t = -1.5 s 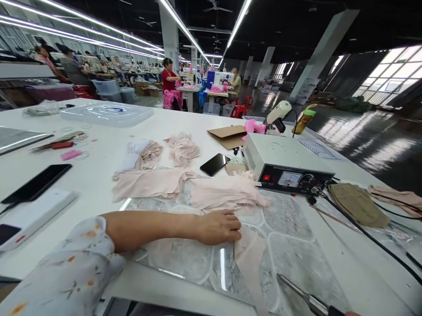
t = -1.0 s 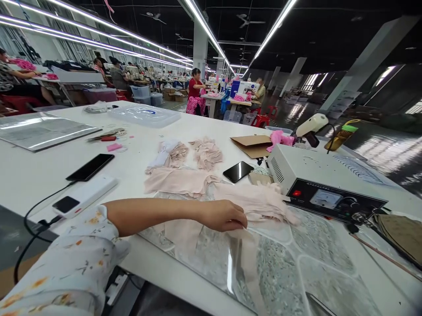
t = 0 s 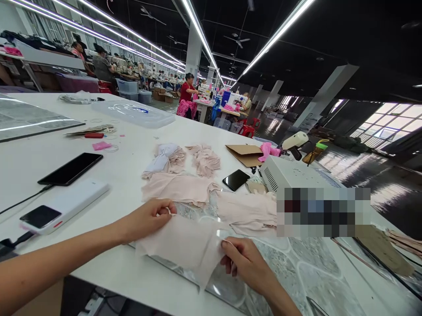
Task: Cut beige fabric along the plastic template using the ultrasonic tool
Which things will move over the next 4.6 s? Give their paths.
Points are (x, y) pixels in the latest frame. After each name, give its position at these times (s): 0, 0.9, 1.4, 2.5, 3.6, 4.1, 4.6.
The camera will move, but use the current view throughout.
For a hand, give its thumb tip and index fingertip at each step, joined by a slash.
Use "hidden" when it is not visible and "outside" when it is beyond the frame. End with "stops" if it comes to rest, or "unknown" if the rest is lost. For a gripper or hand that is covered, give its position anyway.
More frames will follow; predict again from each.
beige fabric piece: (185, 244) (184, 239) (186, 189) (174, 184) stops
beige fabric piece: (247, 209) (247, 209) (247, 209) (245, 206) (230, 267) (226, 263) (220, 261)
left hand: (175, 215)/(174, 218) (170, 219)/(168, 222) (181, 176)/(180, 178) (231, 221)/(228, 228) (257, 266)/(273, 270) (258, 269)/(271, 266) (258, 267)/(270, 266)
right hand: (220, 239)/(224, 263) (214, 224)/(214, 231) (220, 171)/(222, 169) (263, 214)/(258, 211) unknown

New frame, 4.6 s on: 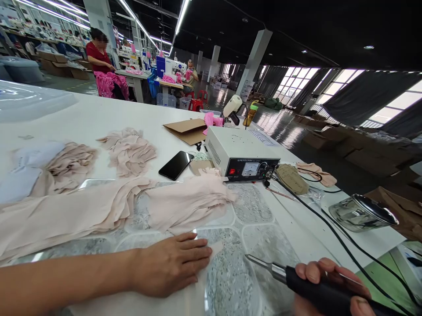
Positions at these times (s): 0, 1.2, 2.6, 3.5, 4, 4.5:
black ultrasonic hand tool: hidden (317, 269) (315, 270) (311, 267) (308, 270) (312, 272)
beige fabric piece: (155, 297) (150, 297) (148, 308) (144, 314) stops
left hand: (198, 280)/(213, 267) (198, 280)/(215, 268) (196, 292)/(208, 273) (194, 296)/(207, 286) (193, 292)/(207, 289) (198, 291)/(205, 287)

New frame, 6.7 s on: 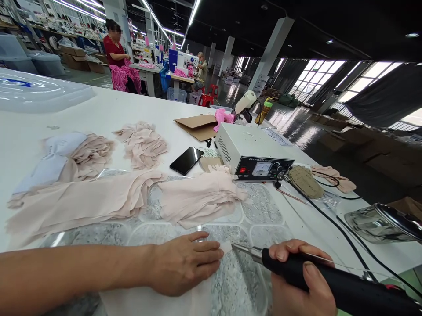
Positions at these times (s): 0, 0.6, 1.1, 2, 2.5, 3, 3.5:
black ultrasonic hand tool: (326, 282) (323, 281) (319, 279) (330, 290) (327, 288) (330, 288) (333, 294)
beige fabric piece: (158, 296) (158, 294) (157, 295) (159, 294) (159, 295) (160, 299) (167, 285)
left hand: (210, 273)/(220, 267) (209, 278)/(220, 272) (209, 279)/(219, 272) (209, 279)/(217, 273) (209, 278)/(218, 275) (204, 283)/(216, 270) (177, 306)/(194, 296)
right hand: (304, 263)/(306, 256) (303, 262)/(304, 257) (299, 260)/(296, 254) (306, 268)/(301, 263) (298, 264)/(294, 263) (307, 268)/(306, 263) (305, 270)/(306, 265)

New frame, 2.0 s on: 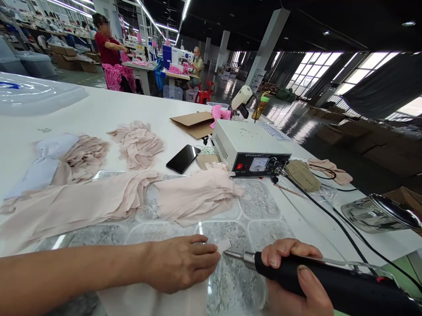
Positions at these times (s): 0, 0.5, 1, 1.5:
beige fabric piece: (157, 293) (157, 294) (158, 298) (164, 284)
left hand: (207, 276)/(215, 269) (207, 275)/(216, 271) (201, 280)/(213, 266) (175, 304)/(192, 293)

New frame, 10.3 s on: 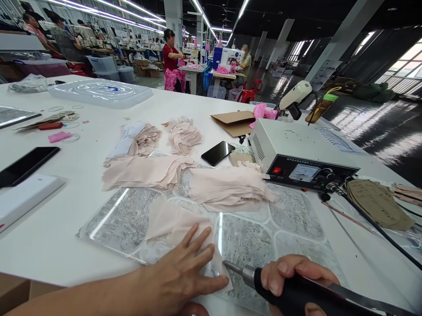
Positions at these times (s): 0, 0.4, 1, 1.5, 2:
black ultrasonic hand tool: (322, 300) (328, 303) (315, 286) (305, 275) (296, 265)
left hand: outside/(228, 282) (195, 312)/(229, 281) (199, 311)/(228, 279) outside/(229, 278) (204, 303)/(228, 278)
right hand: (316, 294)/(304, 273) (306, 289)/(299, 277) (289, 269)/(285, 263) (281, 258)/(277, 255) (273, 245)/(272, 240)

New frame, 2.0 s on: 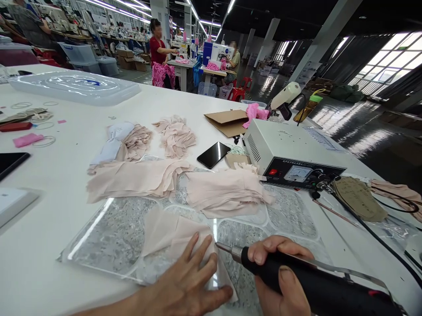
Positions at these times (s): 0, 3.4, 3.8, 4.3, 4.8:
black ultrasonic hand tool: (310, 282) outside outside outside outside
beige fabric piece: (179, 241) (217, 275) (210, 273) (211, 274) (211, 270)
left hand: outside/(233, 290) (246, 271)/(257, 269) (242, 271)/(256, 267) (259, 283)/(275, 296) (262, 285)/(265, 288)
right hand: (284, 260)/(282, 253) outside outside outside outside

